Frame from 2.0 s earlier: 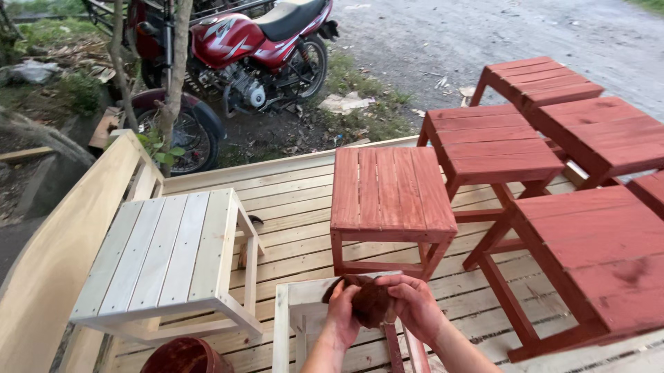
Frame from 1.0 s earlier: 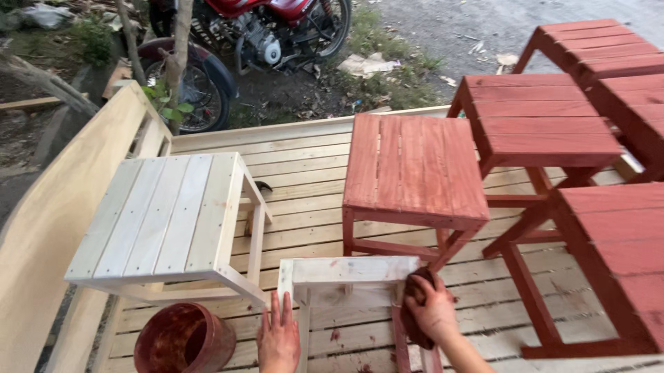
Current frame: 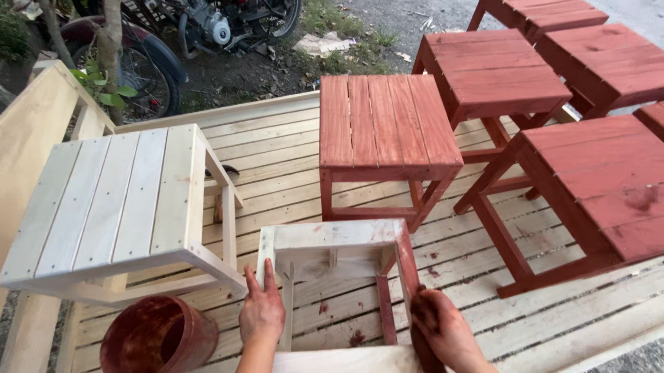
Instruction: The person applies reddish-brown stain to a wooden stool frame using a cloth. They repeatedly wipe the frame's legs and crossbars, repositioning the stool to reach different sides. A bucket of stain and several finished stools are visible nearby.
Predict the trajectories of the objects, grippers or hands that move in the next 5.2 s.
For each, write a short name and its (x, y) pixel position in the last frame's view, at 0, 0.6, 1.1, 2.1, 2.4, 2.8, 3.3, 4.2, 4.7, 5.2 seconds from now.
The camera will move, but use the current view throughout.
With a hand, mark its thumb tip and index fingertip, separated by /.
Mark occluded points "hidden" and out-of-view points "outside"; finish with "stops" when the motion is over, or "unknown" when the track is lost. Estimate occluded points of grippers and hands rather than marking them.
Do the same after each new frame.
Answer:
stain-soaked brown cloth: (424, 326) (404, 251) (398, 234) (405, 247) (409, 252) (405, 243) (417, 280) outside outside (440, 329)
left hand: (268, 295)/(263, 256) (277, 286)/(268, 252) (275, 285)/(268, 250) (276, 304)/(269, 265) (276, 306)/(267, 268) (276, 308)/(266, 268) (275, 309)/(267, 267) (291, 333)/(275, 306) stops
right hand: (416, 315)/(421, 293) (393, 264)/(402, 230) (394, 222)/(397, 211) (398, 226)/(405, 225) (401, 238)/(409, 235) (398, 227)/(402, 218) (416, 282)/(406, 266) (440, 372)/(440, 333) outside/(445, 354) (434, 315)/(433, 289)

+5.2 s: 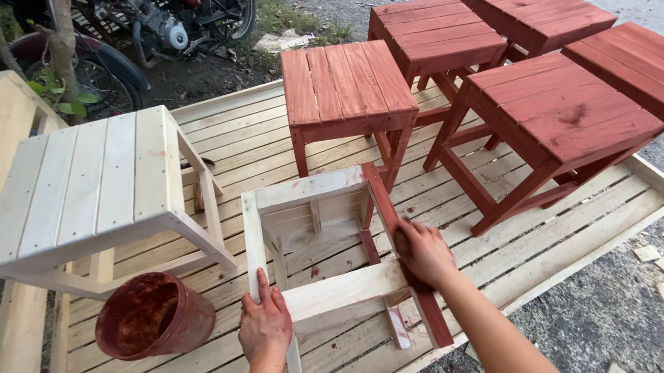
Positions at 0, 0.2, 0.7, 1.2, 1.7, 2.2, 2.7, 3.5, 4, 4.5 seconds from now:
stain-soaked brown cloth: (410, 259) (413, 269) (425, 295) (437, 322) (481, 342) (404, 254) (367, 193) (370, 193) (333, 195) (330, 199)
left hand: (276, 290)/(257, 268) (277, 292)/(259, 269) (278, 293)/(260, 271) (277, 290)/(260, 270) (285, 288)/(266, 267) (267, 245)/(247, 226) (252, 239)/(245, 236) (261, 244)/(252, 239) stops
right hand: (403, 248)/(399, 226) (410, 262)/(402, 243) (416, 275)/(411, 263) (428, 313)/(426, 293) (474, 315)/(477, 301) (400, 240)/(395, 219) (358, 189)/(360, 182) (368, 177)/(371, 174) (330, 184)/(328, 172) (331, 189)/(324, 167)

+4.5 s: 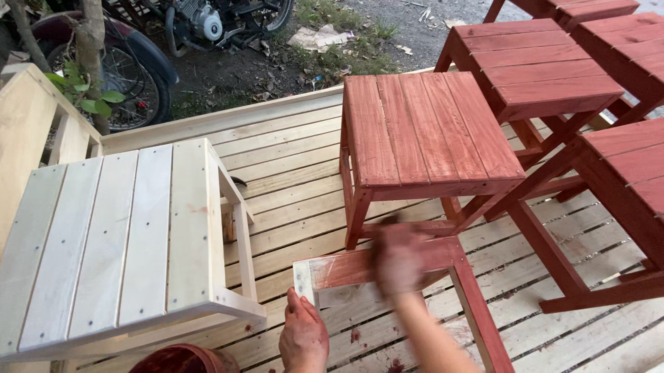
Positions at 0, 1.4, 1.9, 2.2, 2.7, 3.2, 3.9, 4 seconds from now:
stain-soaked brown cloth: (388, 254) (435, 253) (422, 259) (413, 260) (425, 255) (348, 263) (415, 252) (345, 260)
left hand: (306, 298)/(291, 290) (305, 300)/(291, 292) (302, 300)/(290, 292) (304, 300)/(291, 294) (301, 300)/(287, 292) (305, 300)/(292, 292) (309, 295)/(282, 280) (308, 297)/(278, 285)
right hand: (389, 241)/(384, 214) (418, 243)/(445, 231) (415, 253)/(424, 240) (404, 246)/(413, 233) (411, 241)/(424, 230) (337, 249)/(338, 237) (395, 244)/(411, 227) (339, 252)/(338, 233)

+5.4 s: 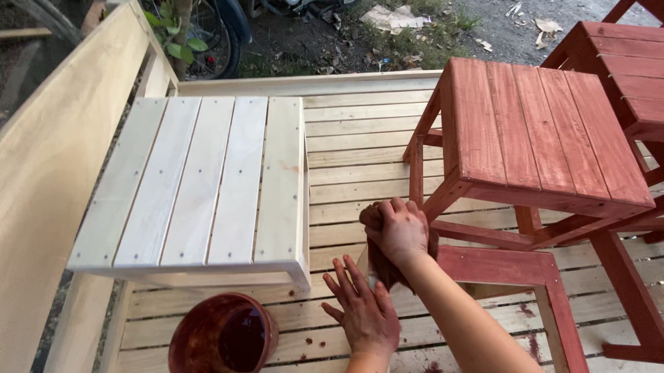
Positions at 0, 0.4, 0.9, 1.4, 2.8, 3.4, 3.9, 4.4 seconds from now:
stain-soaked brown cloth: (388, 243) (455, 261) (437, 265) (405, 262) (511, 268) (394, 263) (395, 271) (394, 253)
right hand: (370, 232)/(382, 215) (440, 255)/(459, 235) (427, 267)/(427, 238) (393, 260)/(395, 235) (501, 250)/(515, 241) (383, 249)/(389, 232) (375, 269)/(386, 248) (376, 246)/(388, 225)

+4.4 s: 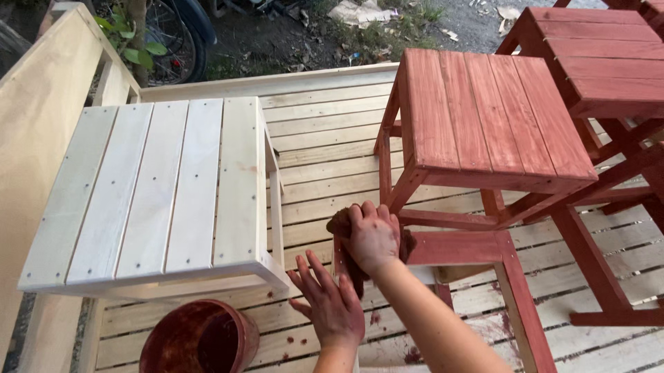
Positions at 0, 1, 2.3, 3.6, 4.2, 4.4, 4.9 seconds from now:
stain-soaked brown cloth: (360, 243) (483, 250) (478, 252) outside outside outside outside
left hand: (343, 274)/(307, 253) (337, 275)/(302, 256) (324, 268)/(288, 249) outside/(411, 351) (418, 349)/(410, 318) (311, 324)/(311, 309) outside/(340, 344)
right hand: (342, 238)/(352, 217) (476, 231)/(504, 222) (467, 241)/(491, 227) outside (561, 369)/(503, 334) (421, 351)/(437, 319) (355, 369)/(348, 329)

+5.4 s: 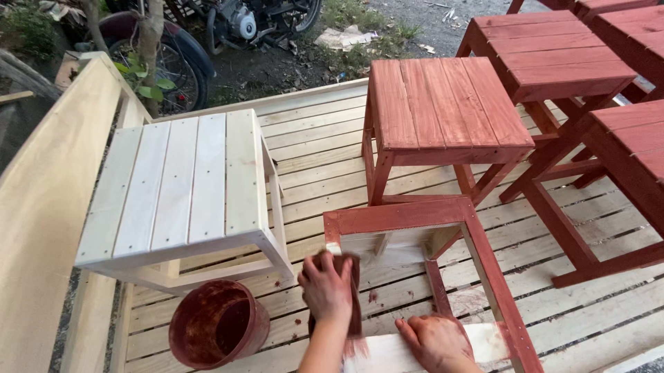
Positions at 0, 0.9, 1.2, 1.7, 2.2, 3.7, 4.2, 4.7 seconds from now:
stain-soaked brown cloth: (338, 292) (341, 347) (335, 321) (329, 231) (330, 247) (334, 324) (333, 317) outside
left hand: (350, 262)/(329, 257) (343, 349)/(314, 331) (341, 298)/(318, 297) (327, 207)/(310, 215) (333, 242)/(312, 247) (337, 328)/(315, 322) (334, 301)/(314, 302) outside/(317, 371)
right hand: (400, 324)/(415, 336) (396, 309)/(410, 323) (396, 313)/(406, 325) (404, 333)/(417, 341) (400, 317)/(413, 334) (388, 299)/(408, 317) (389, 301)/(407, 319) (389, 296)/(407, 313)

